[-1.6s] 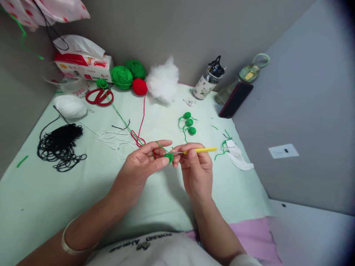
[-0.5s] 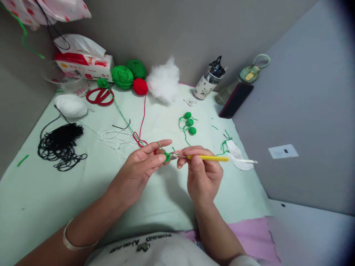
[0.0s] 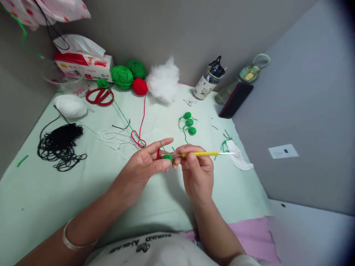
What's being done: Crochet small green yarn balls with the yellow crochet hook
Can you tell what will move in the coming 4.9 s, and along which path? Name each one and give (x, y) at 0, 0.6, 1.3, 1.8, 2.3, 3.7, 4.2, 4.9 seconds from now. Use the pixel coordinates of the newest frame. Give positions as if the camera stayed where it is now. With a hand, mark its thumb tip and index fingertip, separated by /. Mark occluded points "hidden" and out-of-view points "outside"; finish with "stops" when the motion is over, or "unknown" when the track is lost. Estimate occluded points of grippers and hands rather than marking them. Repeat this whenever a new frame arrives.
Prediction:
yellow crochet hook: (202, 154) (201, 156) (199, 159) (200, 154) (202, 148) (184, 199) (202, 160) (201, 157)
loose red yarn strand: (139, 140) (139, 140) (149, 152) (151, 154) (151, 154) (147, 150) (151, 157) (148, 152)
left hand: (173, 160)/(174, 139) (174, 160)/(175, 144) (170, 153)/(166, 133) (173, 158)/(171, 141) (171, 159)/(171, 143) (171, 157)/(175, 143) (173, 159)/(173, 144) (173, 157)/(176, 148)
right hand: (188, 153)/(182, 152) (183, 156)/(179, 154) (180, 154)/(173, 152) (181, 151)/(175, 150) (191, 148)/(184, 152) (171, 171)/(161, 169) (183, 156)/(176, 154) (182, 154)/(176, 153)

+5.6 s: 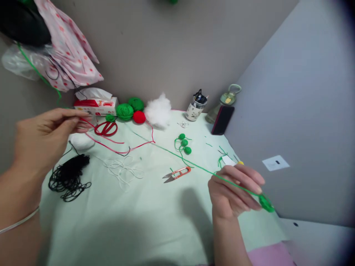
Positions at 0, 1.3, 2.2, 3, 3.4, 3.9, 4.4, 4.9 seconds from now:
yellow crochet hook: (241, 164) (204, 167) (201, 166) (201, 174) (196, 169) (195, 166) (200, 169) (202, 183)
small green crochet piece: (266, 203) (183, 179) (181, 174) (173, 174) (170, 173) (167, 173) stops
loose red yarn strand: (100, 140) (144, 173) (138, 162) stops
left hand: (85, 114)/(91, 111) (147, 159)/(155, 151) (122, 149)/(135, 143) (178, 176)/(176, 163) (171, 169)/(172, 164) (167, 167)/(171, 160) (165, 168)/(169, 163) (166, 173)/(166, 162)
right hand: (249, 174)/(261, 183) (196, 166)/(190, 170) (193, 163)/(188, 166) (186, 170)/(181, 171) (182, 166)/(178, 168) (183, 164)/(178, 168) (188, 169)/(180, 172) (182, 179)/(174, 177)

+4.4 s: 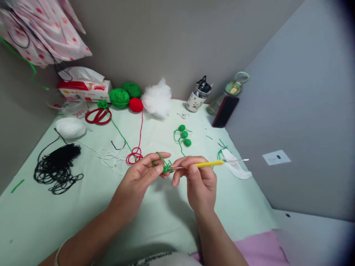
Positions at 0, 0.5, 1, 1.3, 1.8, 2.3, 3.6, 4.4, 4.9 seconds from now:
yellow crochet hook: (205, 165) (207, 180) (206, 182) (198, 172) (198, 175) (200, 167) (203, 196) (176, 198) (173, 200)
small green crochet piece: (165, 169) (165, 169) (166, 171) (166, 171) (167, 171) (167, 171) (165, 172) (160, 173) (158, 175)
left hand: (166, 162)/(169, 156) (166, 168)/(167, 155) (167, 168)/(171, 158) (168, 167)/(169, 153) (168, 169)/(169, 155) (167, 167)/(168, 156) (165, 171)/(164, 157) (161, 167)/(162, 159) (159, 168)/(160, 161)
right hand: (192, 163)/(183, 167) (185, 174)/(177, 173) (183, 174)/(174, 171) (180, 168)/(174, 167) (180, 168)/(173, 168) (184, 166)/(177, 165) (181, 185)/(170, 183) (220, 110)/(229, 108) unknown

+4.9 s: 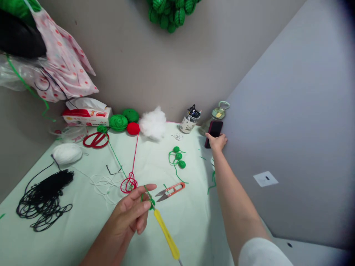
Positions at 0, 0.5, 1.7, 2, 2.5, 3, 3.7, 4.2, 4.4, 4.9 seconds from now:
yellow crochet hook: (166, 233) (166, 236) (179, 226) (188, 196) (177, 225) (183, 197) (193, 203) (191, 235) (180, 251) (185, 202)
left hand: (153, 196)/(154, 187) (152, 197)/(153, 187) (153, 199)/(156, 179) (151, 199)/(153, 180) (155, 195)/(159, 182) (156, 197)/(157, 183) (152, 198)/(153, 184) (152, 200)/(153, 185) (156, 203)/(155, 185) (157, 200)/(157, 180)

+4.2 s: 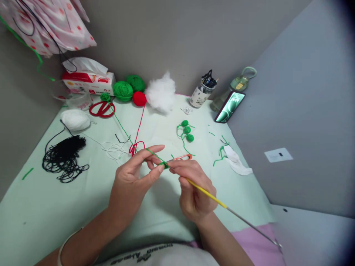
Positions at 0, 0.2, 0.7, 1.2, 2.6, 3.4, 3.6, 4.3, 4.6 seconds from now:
yellow crochet hook: (205, 192) (192, 204) (199, 165) (200, 163) (188, 196) (201, 159) (196, 161) (204, 155) (205, 183)
left hand: (162, 164)/(163, 150) (167, 166)/(165, 150) (168, 163)/(167, 146) (167, 162)/(169, 150) (167, 161)/(168, 148) (167, 160)/(168, 150) (169, 162)/(169, 152) (165, 160)/(169, 153) (168, 164)/(167, 150)
right hand: (183, 179)/(171, 174) (175, 177)/(164, 171) (179, 163)/(171, 161) (183, 160)/(175, 160) (173, 174)/(164, 168) (185, 159)/(178, 159) (178, 160)/(172, 158) (192, 156)/(181, 160) (182, 174)/(172, 168)

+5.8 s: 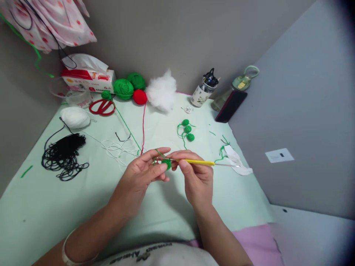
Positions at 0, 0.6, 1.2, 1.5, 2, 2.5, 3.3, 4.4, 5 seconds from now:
yellow crochet hook: (199, 162) (207, 163) (203, 162) (190, 192) (201, 162) (208, 162) (194, 177) (205, 155) (199, 187)
right hand: (180, 159)/(172, 159) (189, 161)/(179, 161) (187, 161)/(178, 161) (176, 170)/(167, 163) (183, 159)/(176, 158) (190, 161)/(179, 162) (174, 167)/(166, 163) (194, 154)/(183, 158) (178, 176)/(169, 169)

